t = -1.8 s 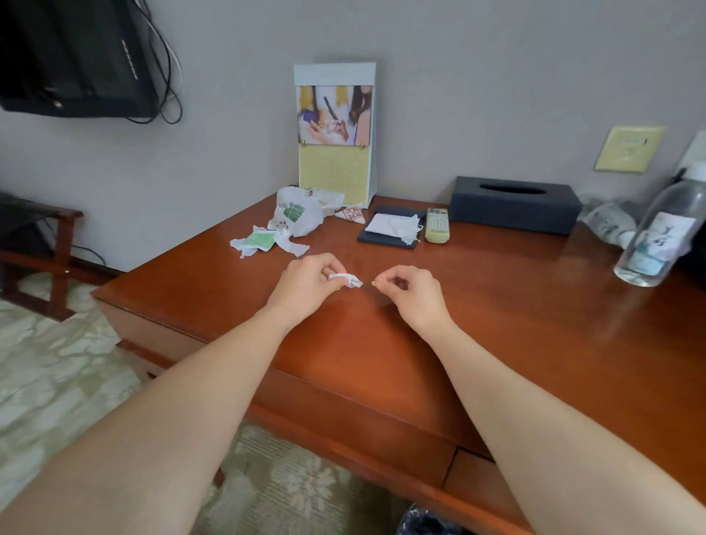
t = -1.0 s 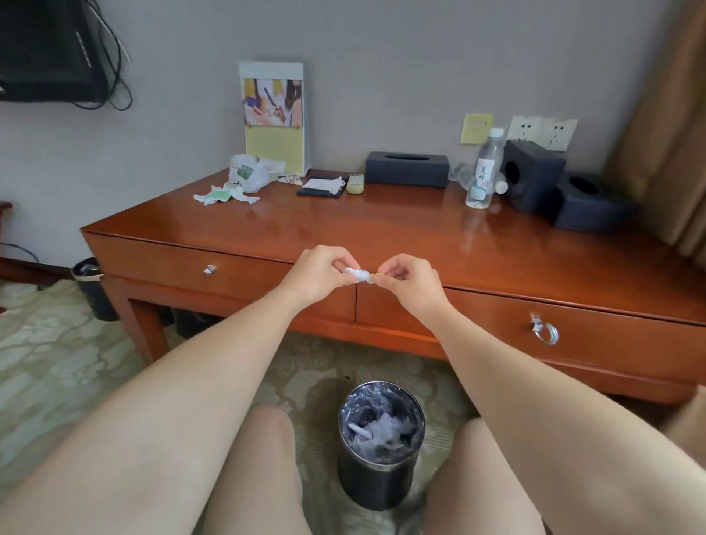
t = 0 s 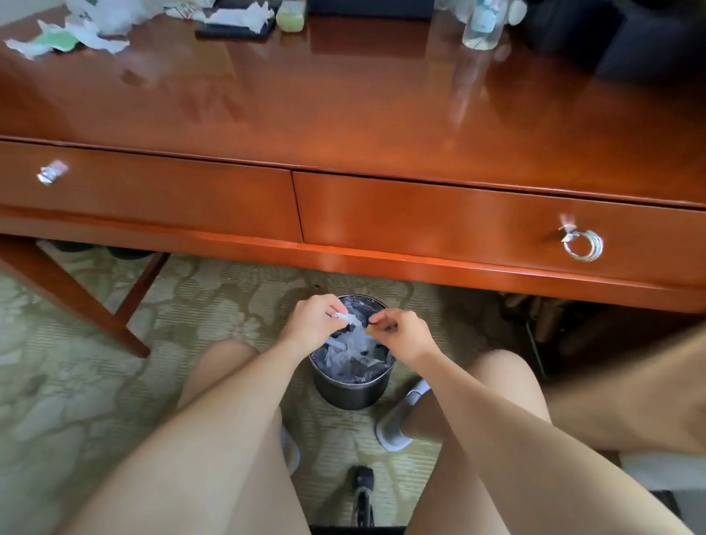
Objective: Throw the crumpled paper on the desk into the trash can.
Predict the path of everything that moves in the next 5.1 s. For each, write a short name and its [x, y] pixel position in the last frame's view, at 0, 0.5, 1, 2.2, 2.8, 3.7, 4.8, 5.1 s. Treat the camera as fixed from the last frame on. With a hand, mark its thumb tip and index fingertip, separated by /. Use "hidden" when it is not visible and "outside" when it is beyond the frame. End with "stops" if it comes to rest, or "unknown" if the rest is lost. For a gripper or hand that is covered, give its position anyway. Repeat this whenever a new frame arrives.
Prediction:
green and white torn paper: [60, 40] [60, 40] [60, 40] [73, 36] [128, 48] [159, 61] [191, 93] [204, 96]
torn white tissue piece: [256, 17] [256, 17] [256, 17] [256, 17] [207, 33] [183, 85] [261, 74] [274, 81]
left hand: [344, 323]/[347, 316] [348, 320]/[350, 312] [322, 309]/[323, 300] [86, 34]/[55, 14] [120, 55]/[131, 57] [151, 65]/[147, 45] [177, 45]/[153, 57] [191, 86]/[164, 82]
right hand: [373, 332]/[369, 325] [375, 318]/[360, 311] [344, 314]/[329, 312] [253, 30]/[248, 4] [204, 39]/[191, 23] [157, 60]/[171, 57] [252, 33]/[251, 38] [267, 42]/[267, 49]

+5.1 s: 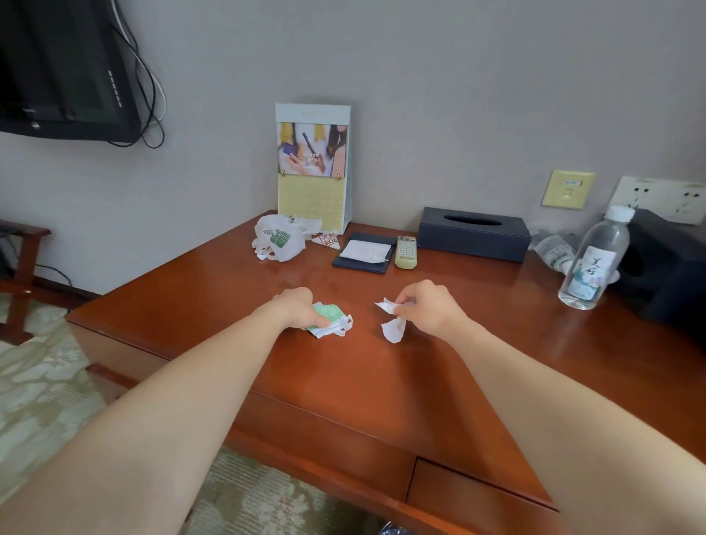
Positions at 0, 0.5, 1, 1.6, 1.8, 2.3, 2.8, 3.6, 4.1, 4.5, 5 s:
green and white torn paper: [331, 320] [339, 320] [381, 359] [450, 526] outside outside outside hidden hidden hidden hidden
torn white tissue piece: [392, 322] [408, 332] [442, 381] outside outside outside outside outside outside hidden hidden
left hand: [328, 324]/[307, 313] [337, 327]/[334, 321] [381, 371]/[380, 361] outside/[447, 504] outside outside outside outside outside outside outside
right hand: [397, 307]/[394, 307] [412, 315]/[410, 315] [449, 361]/[443, 359] outside/[524, 526] outside outside outside outside outside outside outside

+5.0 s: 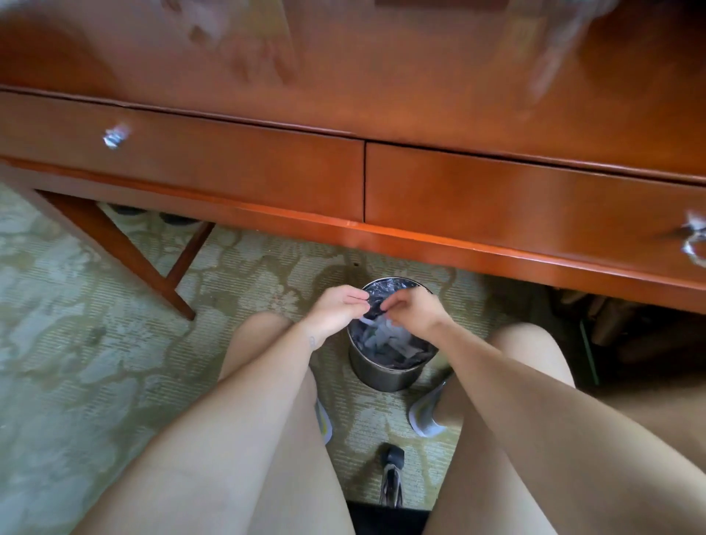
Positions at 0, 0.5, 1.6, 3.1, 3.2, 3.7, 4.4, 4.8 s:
left hand: [366, 308]/[368, 298] [231, 171]/[242, 163] outside outside outside outside outside outside
right hand: [394, 313]/[380, 313] [308, 206]/[276, 213] outside outside outside outside outside outside

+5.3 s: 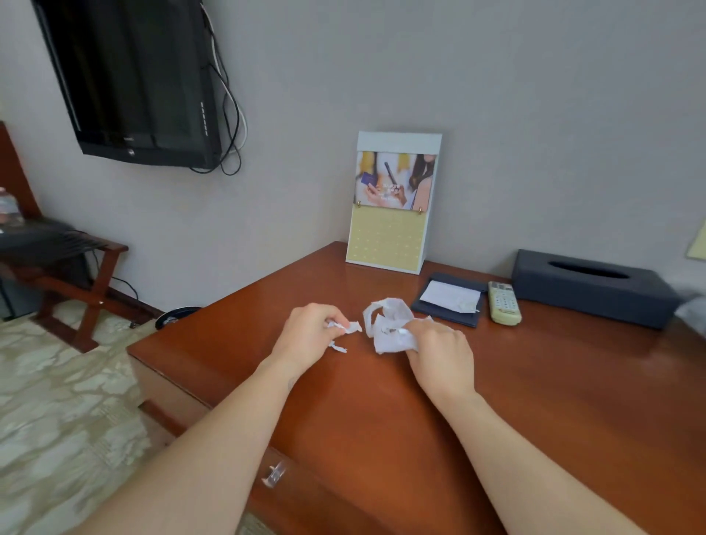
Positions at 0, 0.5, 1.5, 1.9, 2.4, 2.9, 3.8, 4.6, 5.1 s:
large crumpled white wrapper with green print: [393, 325] [467, 411] outside outside outside outside outside stops
ragged white paper strip: [344, 330] outside hidden outside outside hidden hidden hidden hidden
small crumpled white paper bit: hidden [322, 362] [322, 362] [322, 362] [322, 362] [322, 362] [322, 362] [322, 362] [372, 406]
left hand: [341, 326]/[349, 326] [398, 437]/[413, 447] outside outside outside outside outside outside [366, 379]/[364, 339]
right hand: [419, 340]/[407, 334] [541, 476]/[517, 468] outside outside outside outside outside outside outside

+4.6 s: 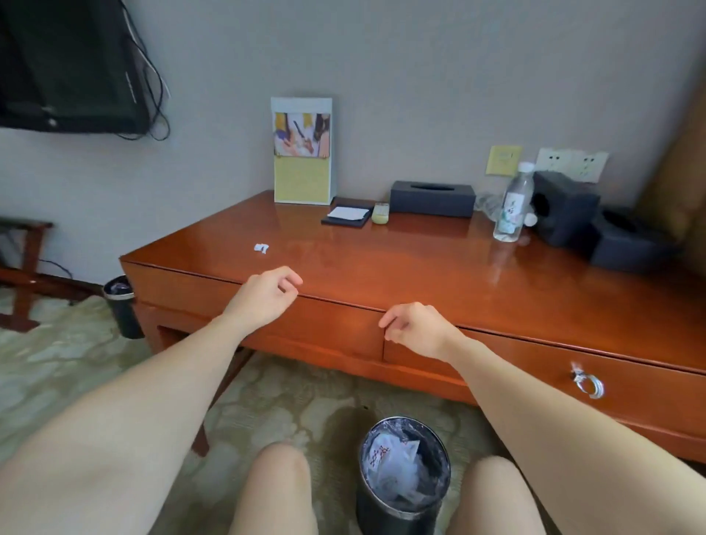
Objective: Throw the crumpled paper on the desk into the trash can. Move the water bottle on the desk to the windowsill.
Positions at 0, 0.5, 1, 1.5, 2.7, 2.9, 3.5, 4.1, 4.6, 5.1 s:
small crumpled white paper bit: [261, 248] [293, 258] [330, 270] [375, 284] [404, 455] [406, 451] hidden hidden hidden hidden
left hand: [292, 288]/[303, 285] [288, 249]/[286, 231] [306, 244]/[316, 251] [386, 271]/[390, 272] [402, 444]/[413, 446] [401, 443]/[411, 443] [411, 448]/[415, 443] [421, 448]/[426, 441] [479, 348]/[477, 351] [478, 233]/[471, 219]
right hand: [392, 332]/[381, 330] [448, 267]/[437, 266] [435, 264]/[425, 265] [440, 281]/[428, 281] [448, 475]/[437, 474] [440, 467]/[429, 469] [440, 456]/[427, 456] [448, 452]/[432, 449] [519, 353]/[504, 352] [547, 237]/[545, 227]

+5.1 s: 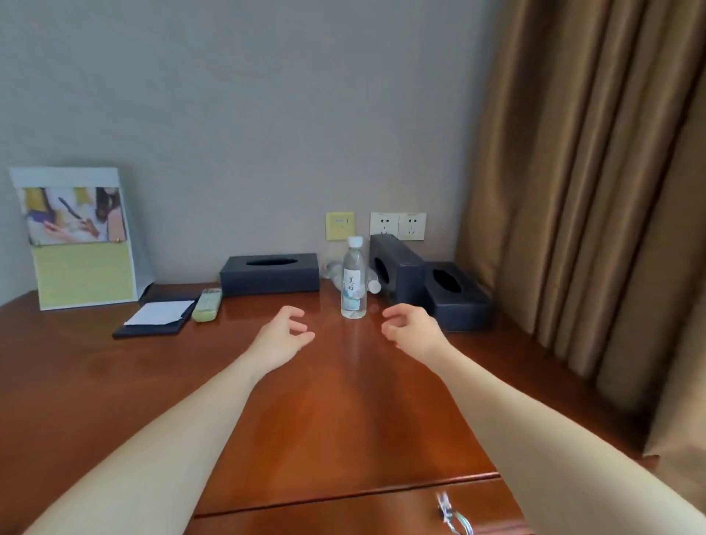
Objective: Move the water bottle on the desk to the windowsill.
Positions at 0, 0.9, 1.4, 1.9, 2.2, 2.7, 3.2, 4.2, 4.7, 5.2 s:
clear water bottle with white cap: [354, 279] [362, 292] [436, 300] outside outside hidden hidden hidden hidden hidden
left hand: [313, 332]/[305, 313] [360, 324]/[356, 304] [443, 351]/[427, 324] outside outside unknown
right hand: [384, 327]/[381, 313] [356, 290]/[361, 283] [441, 298]/[440, 294] outside unknown

